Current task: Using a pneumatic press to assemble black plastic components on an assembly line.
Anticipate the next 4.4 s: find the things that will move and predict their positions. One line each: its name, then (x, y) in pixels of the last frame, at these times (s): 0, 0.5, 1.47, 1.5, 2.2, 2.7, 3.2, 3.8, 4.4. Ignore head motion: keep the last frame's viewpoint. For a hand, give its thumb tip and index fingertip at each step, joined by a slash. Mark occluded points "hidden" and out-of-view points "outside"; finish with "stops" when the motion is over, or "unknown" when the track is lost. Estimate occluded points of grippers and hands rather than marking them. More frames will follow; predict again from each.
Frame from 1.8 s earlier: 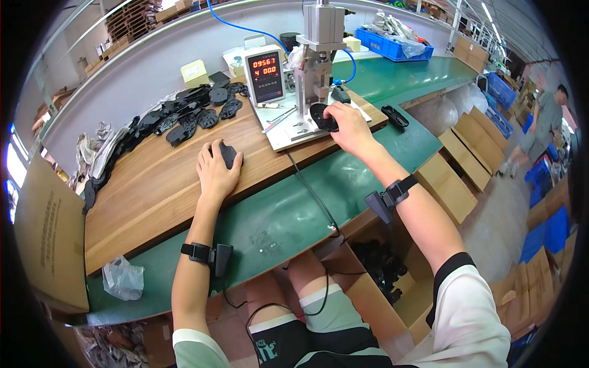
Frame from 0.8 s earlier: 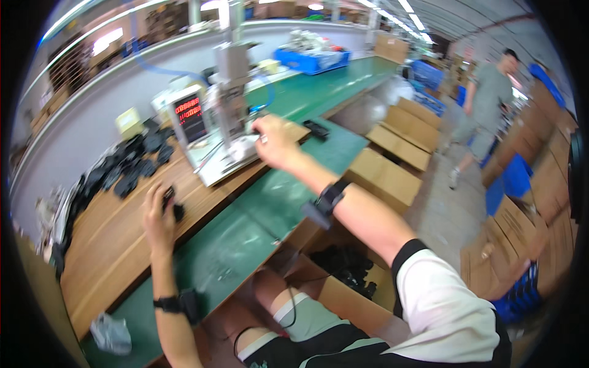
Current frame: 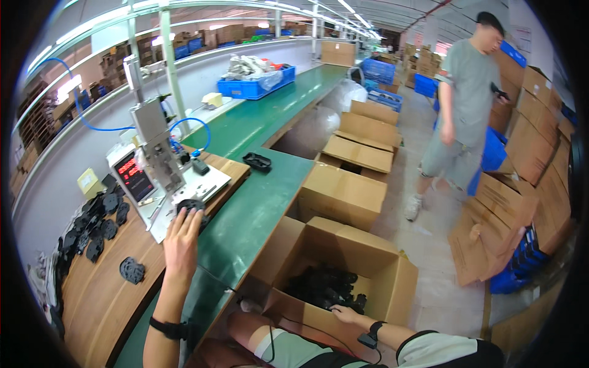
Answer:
black oval plastic part: (190, 210) (195, 191) (198, 191) (204, 189) (200, 190) (201, 188) (200, 188) (343, 265) hidden
black oval plastic part: (132, 270) (132, 270) (132, 270) (132, 270) (131, 263) (140, 266) (131, 263) (151, 235) (190, 194)
left hand: (192, 230)/(198, 211) (199, 208)/(204, 189) (200, 206)/(201, 181) (202, 206)/(202, 178) (168, 262)/(154, 251) (166, 261)/(158, 249) (149, 256)/(140, 246) (170, 249)/(168, 229) (200, 205)/(203, 189)
right hand: (333, 310)/(330, 308) (336, 310)/(336, 310) (228, 224)/(215, 200) (224, 213)/(212, 189) (213, 196)/(202, 188) (215, 194)/(204, 187) (213, 194)/(202, 187) (345, 271)/(345, 263) (352, 313)/(350, 309)

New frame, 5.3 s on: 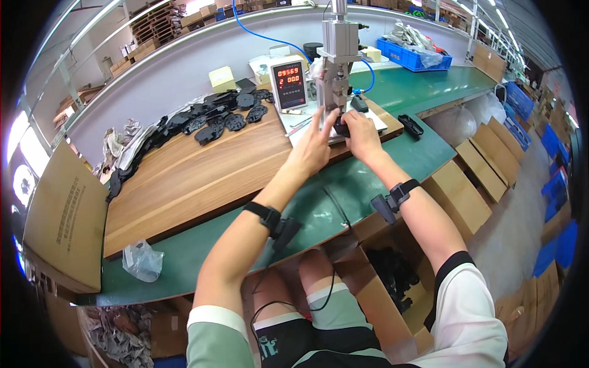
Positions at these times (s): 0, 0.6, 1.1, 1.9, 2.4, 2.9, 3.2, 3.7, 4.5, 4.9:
black oval plastic part: (341, 125) (341, 123) (340, 123) (417, 274) hidden hidden hidden hidden hidden hidden
left hand: (325, 141)/(335, 109) (219, 170)/(206, 161) unknown
right hand: (348, 135)/(344, 122) (351, 134)/(346, 122) (352, 133)/(346, 121) (418, 274)/(420, 267) (397, 294)/(400, 292) (295, 235)/(286, 211) (272, 233)/(270, 205) (272, 240)/(272, 215) (274, 231)/(275, 209) (276, 228)/(272, 204)

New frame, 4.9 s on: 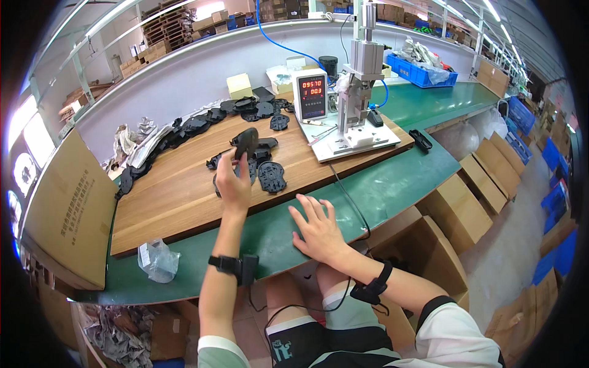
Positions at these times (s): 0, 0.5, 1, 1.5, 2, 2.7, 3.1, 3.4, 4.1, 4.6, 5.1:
black oval plastic part: (271, 177) (282, 191) (369, 135) (366, 131) (365, 131) (363, 133) (362, 133) (363, 134) (363, 133) (363, 132) (398, 221)
black oval plastic part: (245, 147) (255, 167) (272, 176) (286, 186) (289, 186) (284, 186) (284, 183) (282, 179) (275, 172) (279, 169) (350, 141)
left hand: (244, 156)/(237, 155) (249, 175)/(241, 158) (273, 180)/(274, 168) (285, 193)/(286, 183) (291, 202)/(291, 189) (281, 204)/(287, 182) (280, 200)/(288, 174) (280, 195)/(285, 168) (272, 182)/(273, 162) (274, 183)/(276, 166) (344, 159)/(358, 144)
right hand: (297, 231)/(294, 208) (296, 206)/(293, 194) (379, 141)/(370, 134) (376, 142)/(367, 133) (373, 143)/(362, 132) (368, 141)/(360, 132) (369, 142)/(360, 132) (369, 143)/(360, 132) (369, 143)/(361, 134) (371, 141)/(362, 133) (403, 237)/(400, 225)

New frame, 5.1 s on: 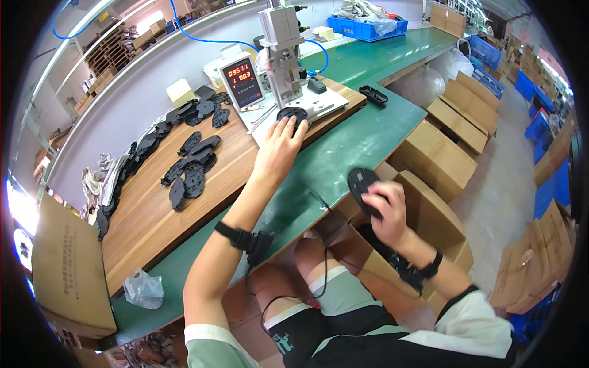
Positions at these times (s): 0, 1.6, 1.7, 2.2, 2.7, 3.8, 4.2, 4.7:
black oval plastic part: (292, 119) (306, 108) (305, 108) (302, 107) (303, 106) (412, 271) (404, 269) hidden
black oval plastic part: (194, 180) (194, 180) (194, 180) (234, 180) (240, 163) (304, 106) (306, 104) (309, 109)
left hand: (290, 139)/(301, 120) (267, 138)/(261, 109) (236, 157)/(220, 138) (260, 187)/(244, 169) (249, 174)/(244, 163) (306, 122)/(311, 111) (309, 121)/(313, 109) (300, 127)/(304, 99)
right hand: (374, 207)/(366, 197) (316, 117)/(307, 105) (314, 117)/(305, 106) (313, 116)/(303, 106) (315, 117)/(305, 106) (408, 277)/(409, 271) (401, 272)/(399, 267) (331, 138)/(327, 112)

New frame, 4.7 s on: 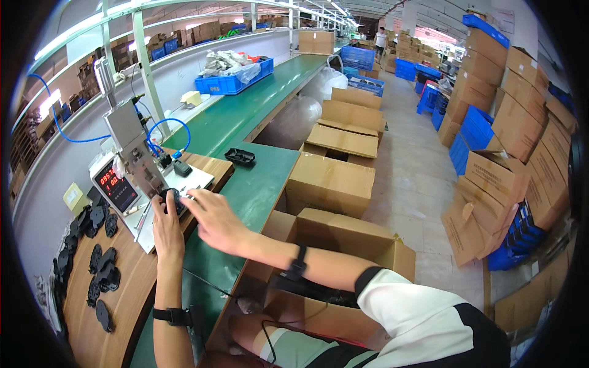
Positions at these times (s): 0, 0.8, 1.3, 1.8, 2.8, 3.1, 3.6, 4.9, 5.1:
black oval plastic part: (172, 202) (167, 206) (165, 206) (166, 205) (328, 290) hidden hidden hidden hidden
black oval plastic part: (115, 286) (119, 291) (122, 276) (132, 267) (166, 212) (167, 201) (170, 198) (165, 202) (163, 204)
left hand: (174, 220)/(167, 192) (144, 270)/(135, 268) (146, 276)/(139, 266) (158, 275)/(145, 262) (176, 230)/(177, 208) (177, 212)/(179, 196) (179, 208)/(181, 194) (124, 284)/(105, 264) (124, 276)/(101, 258)
right hand: (201, 225)/(186, 202) (187, 203)/(175, 197) (185, 204)/(173, 198) (187, 203)/(175, 197) (327, 288)/(324, 282) (341, 300)/(342, 298) (334, 295)/(338, 296) (181, 209)/(169, 201) (180, 211)/(167, 203)

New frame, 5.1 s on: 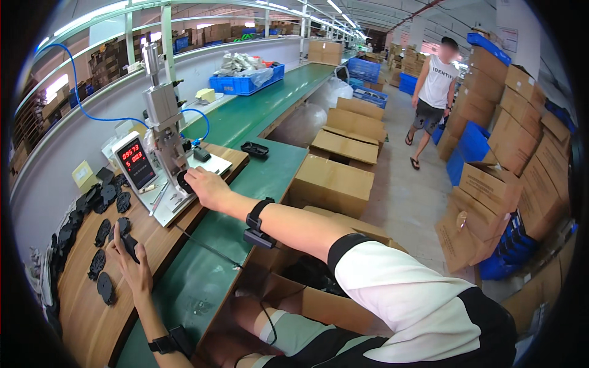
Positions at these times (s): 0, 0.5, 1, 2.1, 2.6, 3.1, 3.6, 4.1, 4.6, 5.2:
black oval plastic part: (186, 181) (187, 180) (226, 199) (335, 291) (335, 289) hidden hidden hidden hidden hidden
black oval plastic part: (130, 247) (139, 243) (143, 233) (191, 178) (190, 176) (190, 177) (191, 177) (192, 180) (186, 183) (187, 180)
black oval plastic part: (121, 228) (121, 228) (121, 228) (121, 228) (121, 228) (121, 228) (121, 228) (121, 228) (125, 246) (141, 241)
left hand: (137, 245)/(116, 225) (142, 245)/(130, 232) (145, 249)/(141, 230) (197, 192)/(199, 182) (201, 188)/(202, 178) (198, 189)/(200, 179) (196, 193)/(197, 166) (148, 222)/(128, 203) (140, 242)/(127, 232) (134, 243)/(126, 233)
right hand: (199, 191)/(189, 181) (198, 189)/(190, 181) (242, 212)/(230, 202) (335, 292)/(334, 288) (334, 293)/(332, 289) (333, 293)/(332, 290) (221, 197)/(208, 176) (208, 184)/(197, 178) (200, 186)/(190, 185) (196, 191)/(187, 183)

